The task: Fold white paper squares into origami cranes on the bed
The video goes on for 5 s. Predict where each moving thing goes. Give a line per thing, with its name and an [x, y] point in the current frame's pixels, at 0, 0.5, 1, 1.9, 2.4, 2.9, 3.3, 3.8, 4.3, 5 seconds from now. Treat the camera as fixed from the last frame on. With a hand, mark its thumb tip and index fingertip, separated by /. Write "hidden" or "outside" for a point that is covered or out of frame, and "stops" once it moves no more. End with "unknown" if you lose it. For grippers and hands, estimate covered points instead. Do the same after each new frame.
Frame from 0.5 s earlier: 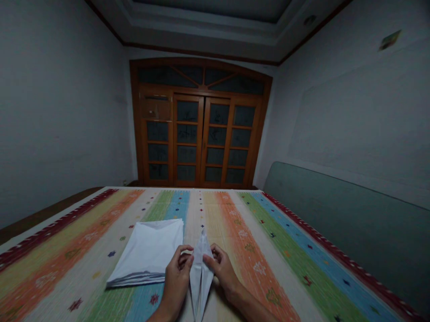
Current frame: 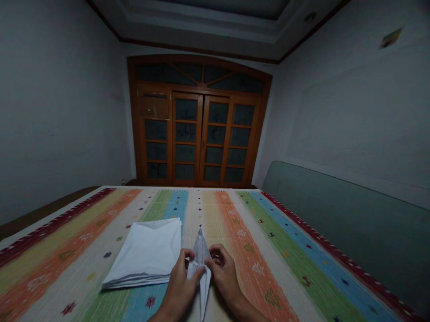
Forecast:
creased white paper square: [201, 270] [201, 268] [205, 271] [209, 265] [212, 269] [213, 268] [212, 261] [215, 262] [217, 266] [213, 262]
left hand: [200, 263]/[194, 259] [198, 256]/[196, 264] [197, 262]/[199, 266] [206, 287]/[212, 271] [194, 279]/[201, 252] [194, 275]/[203, 259] [197, 272]/[202, 258] [199, 274]/[203, 251] [198, 270]/[203, 260] [194, 259]/[195, 263]
right hand: [204, 258]/[208, 254] [199, 268]/[207, 245] [206, 267]/[211, 244] [208, 262]/[210, 256] [212, 253]/[214, 243] unknown

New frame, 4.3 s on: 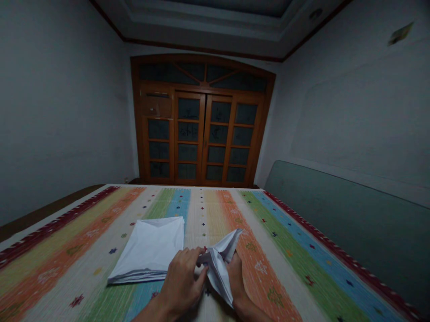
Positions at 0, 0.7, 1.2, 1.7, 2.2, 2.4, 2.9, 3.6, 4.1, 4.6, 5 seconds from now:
creased white paper square: [220, 264] [217, 259] [213, 252] [208, 264] [200, 262] [197, 256] [197, 250] [193, 258] [166, 238] [155, 246] [154, 247]
left hand: [201, 268]/[206, 258] [197, 256]/[198, 261] [189, 247]/[188, 257] [191, 255]/[190, 246] [184, 238]/[186, 244] [176, 230]/[178, 238] [171, 230]/[174, 234] [183, 242]/[184, 217] [152, 230]/[158, 209] [143, 243]/[155, 225] [171, 243]/[171, 229]
right hand: [210, 252]/[214, 251] [215, 248]/[218, 246] [220, 244]/[222, 241] [213, 247]/[214, 242] [209, 249]/[211, 241] [211, 247]/[212, 241] [218, 240]/[216, 252] [217, 241]/[219, 257] [208, 251]/[209, 250] [206, 255]/[207, 254] [206, 255]/[206, 256]

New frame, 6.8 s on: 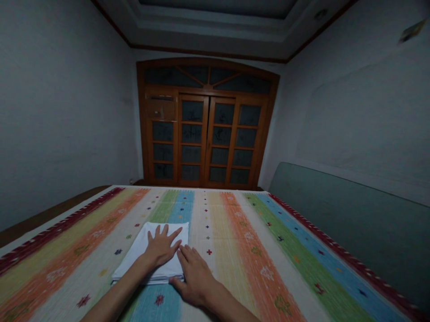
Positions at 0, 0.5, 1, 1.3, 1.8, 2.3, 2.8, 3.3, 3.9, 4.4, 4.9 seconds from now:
creased white paper square: [159, 250] [159, 250] [159, 250] [159, 250] [159, 250] [159, 250] [159, 250] [159, 248] [190, 268] [206, 272] [209, 271]
left hand: [179, 241]/[180, 229] [187, 234]/[188, 224] [177, 240]/[180, 230] [163, 243]/[167, 231] [152, 243]/[154, 230] [148, 257]/[151, 239] [150, 285]/[159, 248] [150, 292]/[162, 251] [163, 308]/[187, 275] [184, 273]/[184, 285] [183, 280]/[182, 246]
right hand: [169, 283]/[177, 251] [171, 284]/[174, 266] [171, 284]/[174, 273] [171, 285]/[173, 272] [172, 285]/[174, 271] [172, 284]/[175, 272] [175, 283]/[179, 275] [184, 267]/[181, 267] [226, 290]/[221, 292] [230, 286]/[227, 277] [232, 282]/[228, 252]

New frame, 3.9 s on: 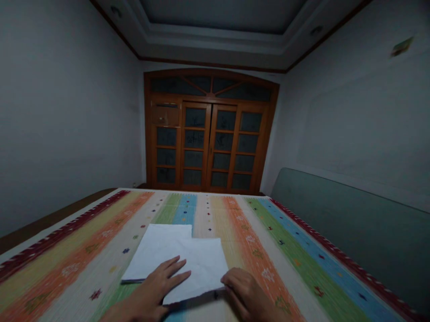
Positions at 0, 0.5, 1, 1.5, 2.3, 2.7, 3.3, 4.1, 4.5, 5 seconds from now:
creased white paper square: [193, 267] [209, 270] [211, 270] [211, 265] [166, 246] [163, 244] stops
left hand: [167, 306]/[190, 275] [187, 272]/[188, 284] [187, 279]/[185, 247] [182, 269]/[178, 241] [145, 247]/[146, 250] [192, 320]/[202, 280] outside/[200, 278] outside/[196, 276] [187, 321]/[199, 279] [163, 272]/[168, 258]
right hand: [228, 290]/[223, 292] [232, 286]/[229, 278] [234, 282]/[230, 254] [234, 276]/[235, 245] [230, 285]/[223, 273] [222, 321]/[218, 274] outside/[220, 277] outside/[215, 280] outside/[218, 280] [226, 306]/[220, 277]

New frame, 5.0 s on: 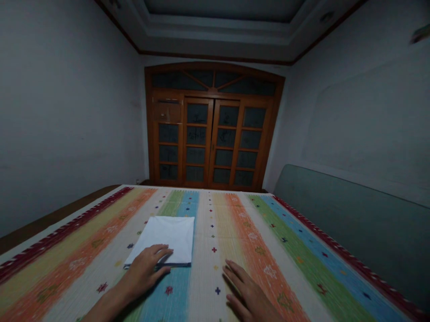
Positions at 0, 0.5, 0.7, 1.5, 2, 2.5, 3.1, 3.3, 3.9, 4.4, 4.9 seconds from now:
creased white paper square: [166, 239] [166, 239] [166, 238] [200, 272] [203, 272] [210, 270] [209, 276] [211, 276] stops
left hand: [167, 266]/[171, 253] [167, 260]/[171, 259] [167, 258]/[172, 259] [200, 307]/[206, 307] outside/[191, 274] [183, 297]/[190, 261] [181, 281]/[192, 266] [188, 288]/[201, 284] [197, 313]/[208, 280] [186, 301]/[197, 272] [194, 291]/[200, 294]
right hand: [228, 300]/[222, 272] [229, 300]/[222, 274] [228, 300]/[222, 274] [243, 317]/[217, 281] [239, 294]/[224, 286] [235, 276]/[232, 284] [238, 279]/[232, 269] [239, 279]/[232, 276] [220, 312]/[215, 274] [226, 299]/[225, 264] outside/[212, 291]

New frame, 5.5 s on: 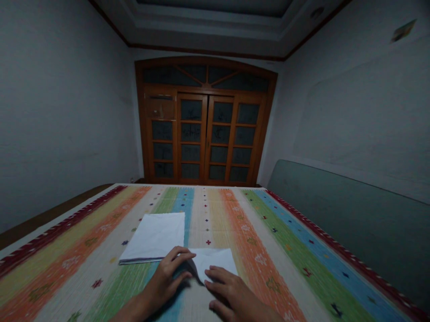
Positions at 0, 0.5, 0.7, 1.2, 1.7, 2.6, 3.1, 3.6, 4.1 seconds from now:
creased white paper square: [209, 267] [210, 266] [211, 265] [211, 265] [210, 265] [211, 267] [213, 265] [216, 268] [217, 271]
left hand: [188, 271]/[195, 257] [186, 264]/[192, 263] [190, 270]/[195, 268] [195, 289]/[206, 263] [192, 281]/[203, 260] [197, 292]/[211, 268] [200, 287]/[209, 266] [196, 273]/[207, 268] [194, 277]/[204, 267]
right hand: [213, 311]/[203, 287] [215, 308]/[200, 288] [216, 310]/[202, 280] [214, 309]/[201, 279] [215, 309]/[202, 279] [220, 284]/[218, 255] [228, 283]/[222, 271] [231, 267]/[228, 264] [229, 260]/[230, 239]

